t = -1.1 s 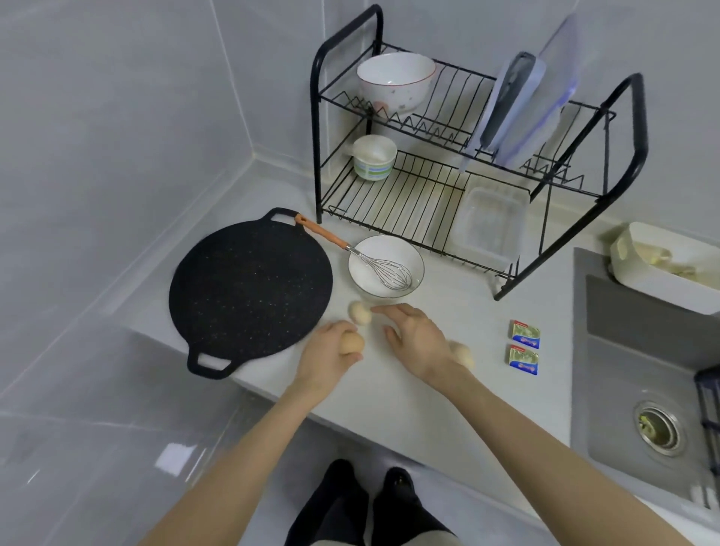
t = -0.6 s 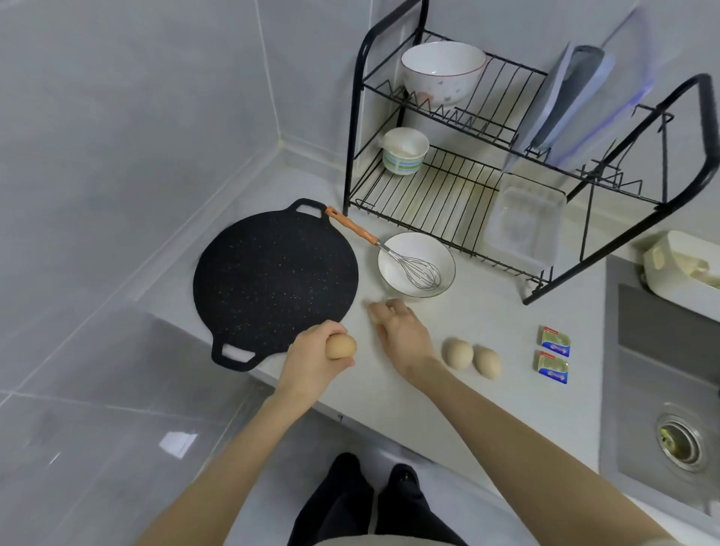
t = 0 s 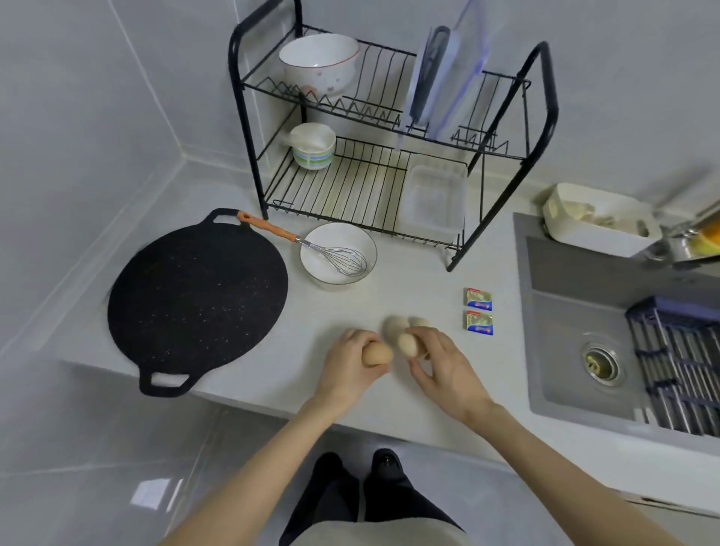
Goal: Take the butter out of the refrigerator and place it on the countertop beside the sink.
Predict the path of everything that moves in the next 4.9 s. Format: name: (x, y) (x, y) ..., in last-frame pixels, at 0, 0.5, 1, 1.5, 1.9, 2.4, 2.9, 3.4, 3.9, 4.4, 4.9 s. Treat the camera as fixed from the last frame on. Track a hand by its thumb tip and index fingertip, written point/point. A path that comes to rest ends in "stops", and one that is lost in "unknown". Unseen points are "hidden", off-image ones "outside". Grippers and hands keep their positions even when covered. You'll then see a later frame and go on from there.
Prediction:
brown egg: (377, 355) (400, 358) (398, 356) (399, 357) (399, 357) (399, 357) (399, 357) (399, 357) (399, 357) (399, 357) (405, 358)
pale egg: (409, 344) (425, 352) (430, 354) (429, 357) (429, 357) (429, 357) (429, 357) (429, 357) (429, 357) (429, 357) hidden
pale egg: (419, 324) (419, 324) (419, 324) hidden hidden hidden hidden (424, 304) (416, 328) (418, 334) (416, 338)
white bowl with dark rim: (339, 254) (339, 254) (339, 254) (339, 254) (338, 253) (364, 260) stops
whisk with wooden handle: (303, 241) (303, 241) (303, 241) (303, 241) (303, 242) (329, 245) stops
left hand: (389, 368)/(382, 343) (414, 370)/(405, 349) (412, 367)/(395, 340) (317, 264)/(298, 257) (318, 275)/(307, 258) (344, 280)/(333, 265) (337, 296)/(337, 287) (366, 320)/(369, 310) (379, 349)/(379, 331) (393, 349)/(391, 319) (404, 356)/(397, 324)
right hand: (410, 359)/(407, 335) (428, 363)/(426, 347) (434, 362)/(437, 346) (378, 278)/(385, 254) (369, 270)/(372, 255) (392, 273)/(396, 264) (427, 287)/(425, 272) (435, 315)/(419, 298) (419, 329)/(418, 316) (421, 339)/(421, 324) (426, 339)/(417, 331)

